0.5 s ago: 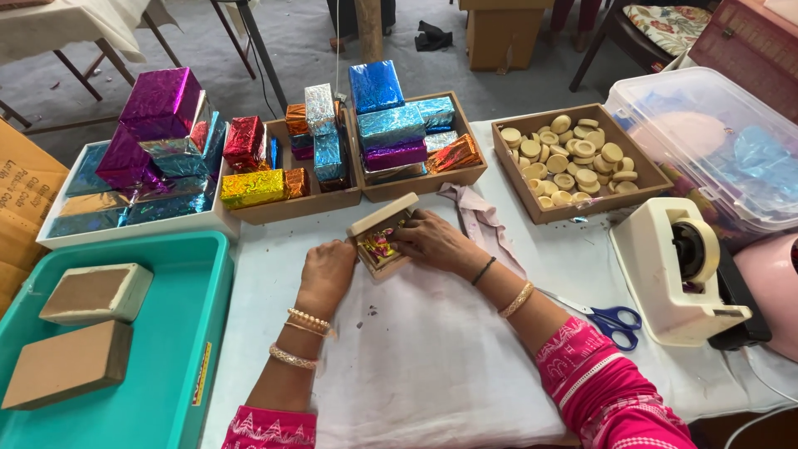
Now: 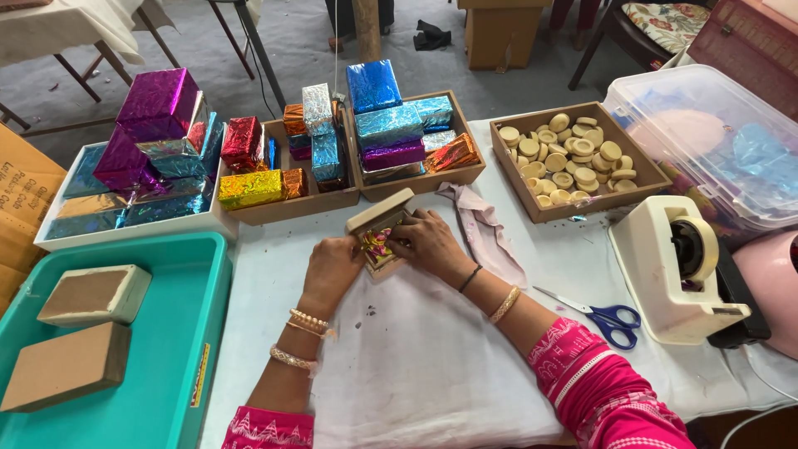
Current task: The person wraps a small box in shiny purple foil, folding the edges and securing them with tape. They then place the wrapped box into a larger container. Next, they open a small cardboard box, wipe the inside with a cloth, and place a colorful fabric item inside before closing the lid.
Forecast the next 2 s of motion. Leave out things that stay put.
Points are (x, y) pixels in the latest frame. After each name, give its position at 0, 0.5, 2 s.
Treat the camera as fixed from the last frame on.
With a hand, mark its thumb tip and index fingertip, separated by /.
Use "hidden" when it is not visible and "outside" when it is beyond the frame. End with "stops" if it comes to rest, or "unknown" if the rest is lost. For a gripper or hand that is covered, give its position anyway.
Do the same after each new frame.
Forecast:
small cardboard box: (380, 234) (381, 232) (398, 238)
left hand: (366, 250)/(359, 253) (372, 268)/(372, 264) (390, 275)/(393, 225)
right hand: (389, 246)/(393, 240) (391, 245)/(393, 239) (424, 232)/(418, 214)

